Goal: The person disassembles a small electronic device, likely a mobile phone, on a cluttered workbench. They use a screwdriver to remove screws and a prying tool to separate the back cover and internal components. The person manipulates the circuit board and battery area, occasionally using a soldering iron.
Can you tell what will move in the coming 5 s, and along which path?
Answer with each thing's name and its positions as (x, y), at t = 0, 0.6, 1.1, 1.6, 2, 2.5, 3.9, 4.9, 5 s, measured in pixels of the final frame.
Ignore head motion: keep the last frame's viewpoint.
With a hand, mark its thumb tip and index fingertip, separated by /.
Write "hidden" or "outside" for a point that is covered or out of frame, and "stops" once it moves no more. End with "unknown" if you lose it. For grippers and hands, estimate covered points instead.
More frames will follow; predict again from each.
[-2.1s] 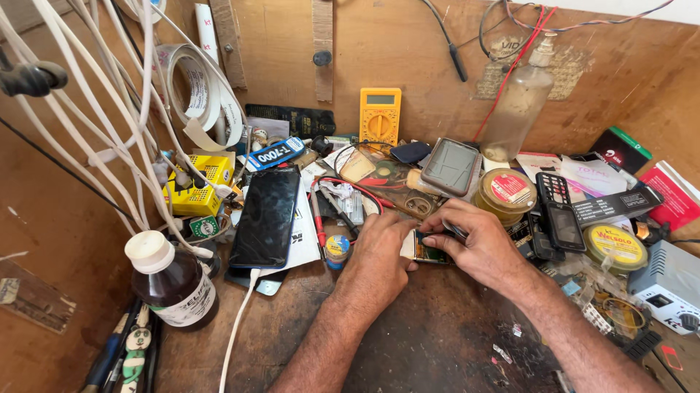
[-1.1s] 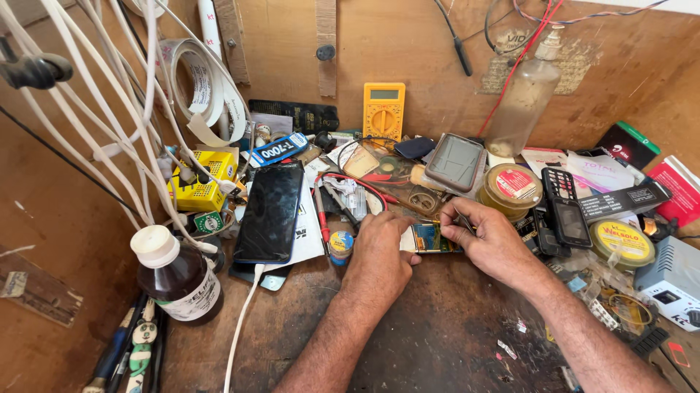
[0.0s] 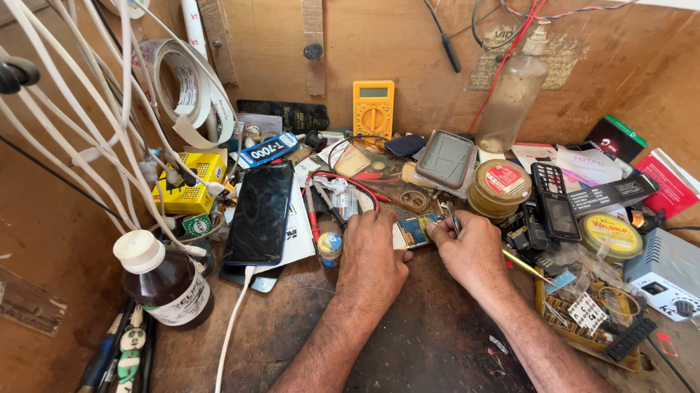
flat metal prying tool with white label: (454, 222) (458, 224) (460, 221) (461, 219) (464, 220) (470, 245) (446, 225) (476, 246) (467, 252)
left hand: (404, 256)/(394, 220) (408, 254)/(401, 213) (405, 254)/(401, 220) (403, 257)/(399, 217) (424, 264)/(434, 226) (425, 252)/(436, 218) (404, 247)/(405, 203) (414, 256)/(407, 208) (412, 255)/(404, 208)
right hand: (431, 226)/(444, 235) (436, 226)/(449, 230) (436, 226)/(448, 230) (438, 228)/(444, 232) (443, 226)/(445, 226) (449, 248)/(459, 229) (447, 237)/(456, 214) (469, 251)/(488, 226) (460, 260)/(475, 235)

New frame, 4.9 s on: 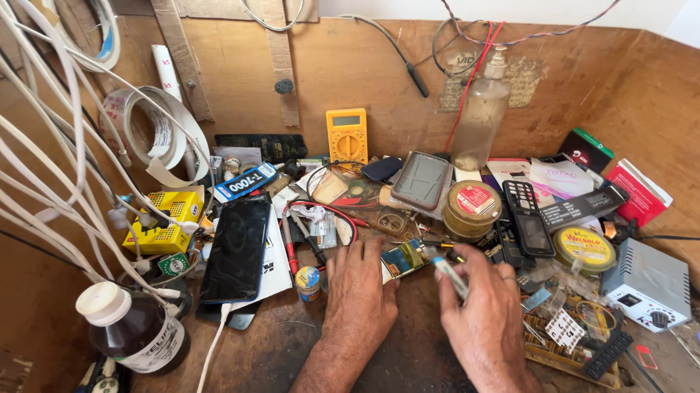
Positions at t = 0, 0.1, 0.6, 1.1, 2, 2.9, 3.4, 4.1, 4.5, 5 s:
flat metal prying tool with white label: (448, 273) (440, 280) (426, 279) stops
black and orange screwdriver: (440, 245) (440, 245) (440, 245) (437, 253) (432, 268) (417, 298) (419, 300) (418, 288) (410, 288) (411, 291)
left hand: (391, 286)/(380, 238) (389, 285)/(377, 239) (400, 272)/(390, 234) (386, 277)/(378, 243) (384, 286)/(373, 240) (383, 286)/(368, 236) (380, 284)/(368, 241) stops
right hand: (443, 278)/(460, 251) (435, 287)/(448, 261) (480, 252)/(487, 243) (447, 261)/(435, 237) (438, 283)/(442, 271) (420, 314)/(417, 284) (420, 317)/(420, 287) (424, 303)/(428, 287) (412, 301)/(416, 286) (416, 308)/(423, 298)

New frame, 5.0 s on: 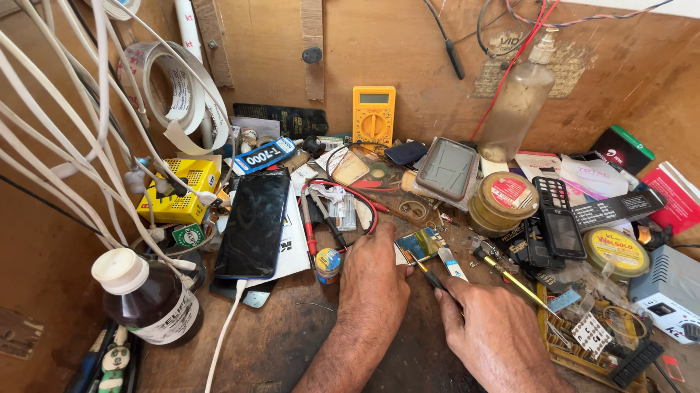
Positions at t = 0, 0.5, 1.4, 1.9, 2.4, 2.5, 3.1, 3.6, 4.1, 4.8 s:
black and orange screwdriver: (434, 281) (436, 281) (437, 279) (437, 279) (461, 269) (453, 268) (429, 273) (427, 272) (444, 266) (431, 267)
right hand: (439, 299)/(445, 289) (440, 296)/(443, 281) (449, 281)/(456, 270) (455, 288)/(465, 285) (450, 276)/(467, 275) (448, 277)/(458, 266) (435, 291)/(428, 253) (434, 295)/(426, 256) (451, 274)/(451, 263) (440, 274)/(439, 265)

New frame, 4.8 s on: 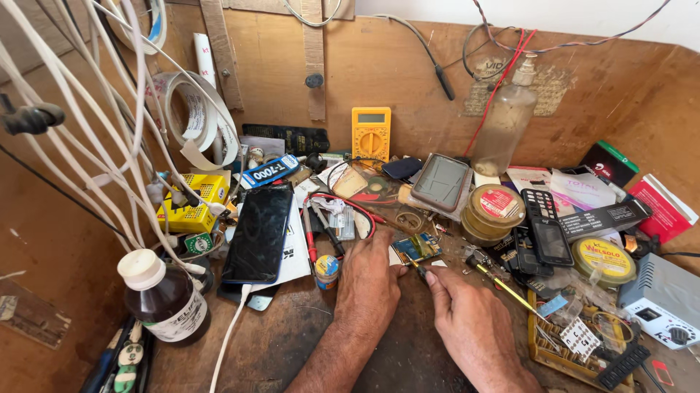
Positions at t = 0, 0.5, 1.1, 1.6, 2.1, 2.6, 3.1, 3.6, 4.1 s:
right hand: (431, 280)/(432, 272) (427, 301)/(423, 273) (423, 296)/(427, 267) (420, 299)/(421, 270) (423, 293)/(428, 276) (429, 297)/(432, 274) (422, 295)/(423, 271) (414, 294)/(419, 272) (424, 292)/(430, 282)

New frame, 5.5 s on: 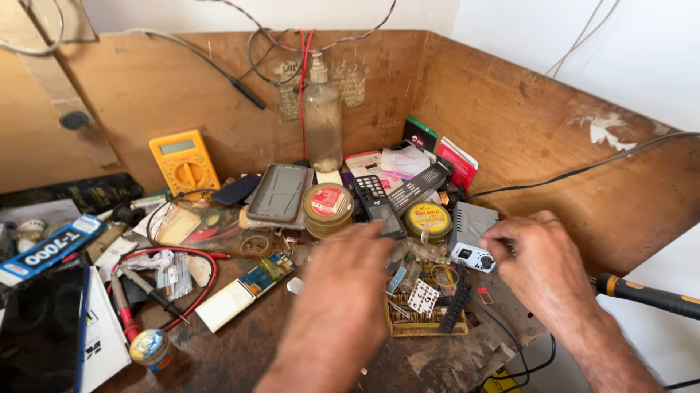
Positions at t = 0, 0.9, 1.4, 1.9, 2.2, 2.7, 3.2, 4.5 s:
blue-handled soldering iron: (510, 250) (528, 296) (529, 294) (524, 278) (524, 276) (522, 276) (521, 277) hidden
left hand: (369, 280)/(383, 242) (427, 288)/(425, 275) (494, 280)/(471, 276) (485, 280)/(471, 268) (491, 269)/(474, 264) (478, 282)/(473, 271) (485, 288)/(478, 274) (303, 235)/(287, 242)
right hand: (487, 246)/(484, 238) (499, 233)/(494, 224) (522, 272)/(538, 288) (516, 287)/(536, 285) (518, 286)/(531, 286) (519, 286)/(532, 288) (518, 286)/(532, 286) (413, 254)/(422, 243)

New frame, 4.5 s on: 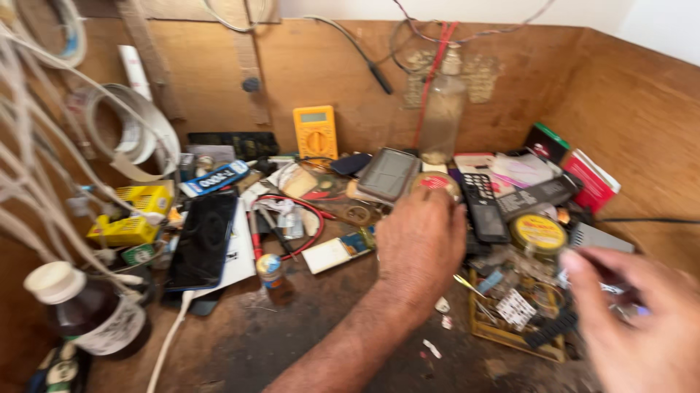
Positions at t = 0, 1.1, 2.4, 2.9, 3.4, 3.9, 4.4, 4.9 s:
phone circuit board with white keypad: (340, 250) hidden (394, 251) (394, 251) (393, 251) (375, 256) (371, 255) (368, 259)
left hand: (462, 210)/(444, 212) (361, 276)/(356, 250) (361, 292)/(365, 255) (359, 276)/(362, 252) (356, 277)/(359, 243) (309, 286)/(315, 268) (307, 243)/(313, 225) (344, 193)/(345, 180)
right hand: (573, 263)/(585, 257) (375, 259)/(371, 242) (402, 250)/(403, 240) (397, 270)/(387, 251) (407, 266)/(398, 248) (405, 263)/(398, 248) stops

